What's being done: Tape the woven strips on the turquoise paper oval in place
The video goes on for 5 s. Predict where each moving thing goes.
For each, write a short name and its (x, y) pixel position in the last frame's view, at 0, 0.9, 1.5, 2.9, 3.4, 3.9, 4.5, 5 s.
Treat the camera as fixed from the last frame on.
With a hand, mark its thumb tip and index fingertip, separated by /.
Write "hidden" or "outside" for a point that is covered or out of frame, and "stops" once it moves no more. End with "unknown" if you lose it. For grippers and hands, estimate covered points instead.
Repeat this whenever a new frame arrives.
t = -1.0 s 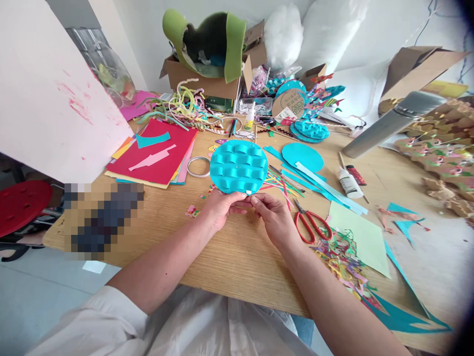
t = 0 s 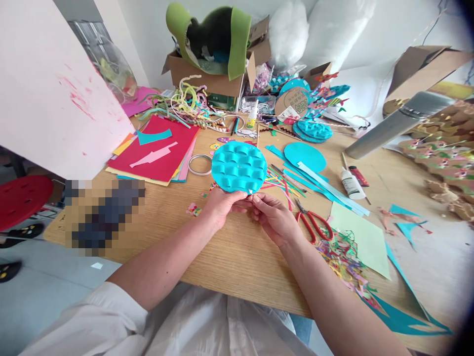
turquoise woven paper oval: (239, 168) (238, 168) (240, 166) (244, 165) (245, 165) (246, 167) (248, 168) (250, 167)

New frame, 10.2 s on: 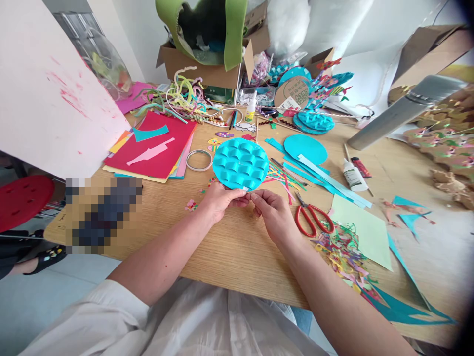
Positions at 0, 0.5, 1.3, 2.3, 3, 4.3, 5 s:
turquoise woven paper oval: (241, 165) (241, 164) (241, 163) (240, 162) (243, 161) (242, 154) (249, 147)
left hand: (249, 191)/(247, 187) (249, 192)/(248, 189) (253, 192)/(250, 186) (251, 193)/(247, 187) (252, 192)/(250, 188) (253, 183)/(251, 182) (238, 173)/(237, 177)
right hand: (249, 193)/(247, 199) (248, 193)/(248, 198) (252, 192)/(248, 198) (392, 282)/(365, 274) (344, 225)/(321, 215) (276, 142)/(267, 154) (282, 153)/(275, 165)

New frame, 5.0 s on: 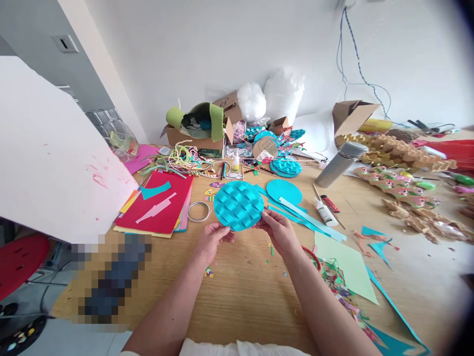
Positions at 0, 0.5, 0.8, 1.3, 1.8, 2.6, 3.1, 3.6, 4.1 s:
left hand: (233, 228)/(232, 229) (224, 219)/(223, 225) (222, 218)/(221, 222) (221, 218)/(221, 221) (220, 218)/(221, 221) (219, 216)/(219, 220) (219, 217)/(219, 220) (219, 217)/(220, 221) (222, 220)/(223, 224)
right hand: (262, 211)/(260, 218) (255, 220)/(254, 227) (254, 224)/(254, 233) (252, 224)/(253, 234) (252, 226)/(253, 235) (250, 227)/(251, 238) (251, 227)/(252, 238) (250, 227)/(252, 238) (256, 224)/(254, 227)

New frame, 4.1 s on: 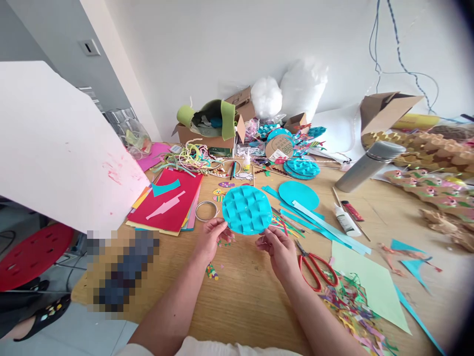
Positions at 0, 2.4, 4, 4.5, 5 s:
turquoise woven paper oval: (247, 210) (273, 188) stops
left hand: (229, 222)/(230, 226) (235, 227)/(236, 227) (239, 230)/(241, 230) (241, 231)/(242, 231) (236, 228)/(238, 228)

